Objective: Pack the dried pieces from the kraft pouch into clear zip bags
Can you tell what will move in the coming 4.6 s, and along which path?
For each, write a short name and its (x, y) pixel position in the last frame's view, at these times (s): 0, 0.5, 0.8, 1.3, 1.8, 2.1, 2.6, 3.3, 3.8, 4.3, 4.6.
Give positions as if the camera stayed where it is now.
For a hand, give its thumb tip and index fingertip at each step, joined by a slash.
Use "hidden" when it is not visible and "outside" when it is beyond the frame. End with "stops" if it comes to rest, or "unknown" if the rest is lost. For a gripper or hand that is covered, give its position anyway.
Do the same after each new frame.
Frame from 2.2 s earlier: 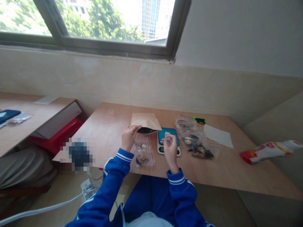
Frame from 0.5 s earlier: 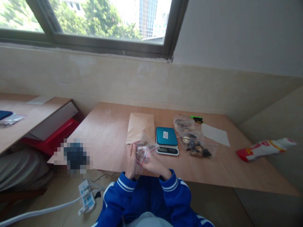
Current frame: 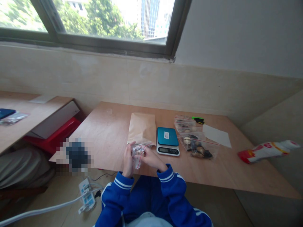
kraft paper pouch with red label: (143, 128) (143, 128) (143, 128) (146, 125) (145, 128) (144, 126) (143, 121) stops
clear zip bag: (139, 153) (122, 154) (122, 148) (115, 145) (115, 145) (115, 145) (115, 145) (117, 145) (129, 141) (127, 142) (123, 139)
dark brown dried pieces: hidden (147, 147) (155, 148) (157, 140) (152, 123) hidden hidden hidden hidden hidden hidden
left hand: (130, 145)/(135, 143) (111, 154)/(114, 151) (120, 145)/(116, 139) (141, 135)/(144, 132) (145, 119)/(145, 120) (144, 114)/(144, 116) (112, 136)/(109, 134) (114, 140)/(115, 142) (122, 139)/(124, 138) (117, 137)/(118, 137) (112, 135)/(111, 135)
right hand: (135, 156)/(134, 150) (145, 145)/(144, 141) (153, 144)/(152, 140) (156, 139)/(155, 134) (151, 125)/(145, 121) (146, 120)/(142, 119) (146, 108)/(145, 110) (147, 121)/(144, 118) (133, 147)/(132, 140) (138, 144)/(137, 142) (152, 116)/(153, 111)

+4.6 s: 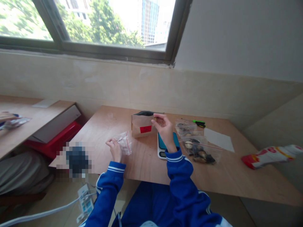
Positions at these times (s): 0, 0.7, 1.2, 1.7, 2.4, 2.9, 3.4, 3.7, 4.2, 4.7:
clear zip bag: (206, 154) (206, 154) (202, 154) (206, 155) (213, 157) (160, 156) (153, 165) (153, 162) (149, 160) (150, 163)
left hand: (113, 139)/(112, 139) (89, 149)/(64, 156) (88, 149)/(66, 154) (90, 149)/(59, 157) (96, 146)/(86, 146) (159, 156)/(163, 163) (153, 157)/(153, 165) (152, 158)/(154, 164) (147, 155)/(150, 164) (148, 156)/(150, 163)
right hand: (153, 120)/(154, 115) (152, 116)/(146, 111) (196, 138)/(197, 134) unknown

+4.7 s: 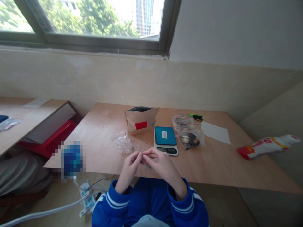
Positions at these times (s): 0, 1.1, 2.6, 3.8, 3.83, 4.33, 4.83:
clear zip bag: (144, 160) (153, 143) (132, 143) (132, 144) (132, 144) (133, 144) (130, 144)
left hand: (143, 153)/(146, 160) (138, 155)/(140, 165) (133, 148)/(134, 143) stops
right hand: (143, 155)/(142, 157) (166, 136)/(167, 139) (135, 146)/(132, 143) (142, 111)/(137, 106) (142, 111)/(137, 105) (146, 110)/(142, 105) (135, 152)/(131, 148)

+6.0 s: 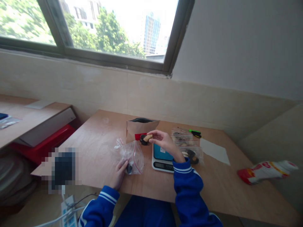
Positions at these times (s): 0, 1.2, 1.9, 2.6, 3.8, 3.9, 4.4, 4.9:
clear zip bag: hidden (127, 158) (124, 154) (112, 148) (116, 148) (116, 148) (116, 149) (113, 145)
clear zip bag: (192, 156) (192, 156) (192, 156) (192, 156) (194, 162) (198, 157) (160, 164) (138, 173)
pale round dried slice: (184, 155) (184, 155) (184, 155) hidden hidden (193, 151) (153, 156) (130, 165)
right hand: (149, 140)/(148, 134) (139, 158)/(136, 158) (129, 164)/(132, 160) (145, 117)/(142, 118) (200, 154)/(198, 155) (203, 153)/(202, 154) (165, 158)/(165, 160) (139, 161)/(140, 161)

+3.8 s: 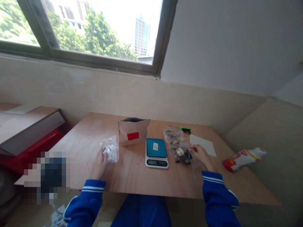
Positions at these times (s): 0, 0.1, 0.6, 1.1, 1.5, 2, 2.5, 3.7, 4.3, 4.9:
clear zip bag: (109, 149) (109, 150) (109, 150) (105, 146) (117, 145) (122, 145) (124, 152) (112, 150) (109, 149) (109, 149)
clear zip bag: (185, 156) (187, 151) (152, 159) (131, 171) (131, 174) (131, 174) (131, 174) (131, 170) (131, 174) (125, 181)
pale round dried slice: hidden (183, 146) (145, 154) (124, 165) hidden hidden hidden (126, 163) (123, 165) (119, 167)
left hand: (106, 153)/(106, 147) (98, 156)/(100, 150) (101, 155)/(97, 155) (98, 155)/(96, 153) (109, 159)/(107, 157) (111, 158)/(109, 156) (109, 156)/(108, 159) (118, 155)/(115, 147) (129, 166)/(131, 168) (125, 168)/(125, 176)
right hand: (189, 148)/(188, 149) (192, 147)/(191, 148) (156, 154)/(157, 156) (133, 160)/(134, 159) (129, 149)/(128, 147) (126, 150)/(123, 150) (118, 153)/(118, 152) (137, 160)/(136, 159) (132, 161)/(133, 163) (123, 172)/(123, 171)

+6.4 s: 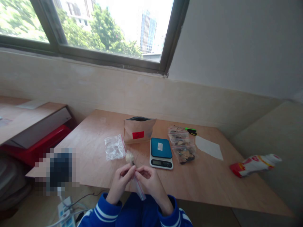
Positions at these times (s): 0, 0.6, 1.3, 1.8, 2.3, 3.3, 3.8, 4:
clear zip bag: (134, 174) (139, 169) (137, 163) (135, 164) (129, 162) (129, 158) (127, 161) (126, 163)
pale round dried slice: (129, 157) (132, 159) (134, 156) (134, 159) (147, 116) hidden hidden hidden
left hand: (137, 167)/(131, 178) (135, 168)/(128, 181) (130, 164)/(136, 159) (129, 164)/(129, 159) (121, 159)/(125, 154) (117, 157)/(123, 149) stops
right hand: (133, 172)/(132, 175) (149, 158)/(150, 162) (148, 154)/(149, 150) (132, 165)/(133, 155) (146, 122)/(149, 112) (131, 165)/(129, 158) (129, 173)/(126, 165) (128, 174)/(125, 168)

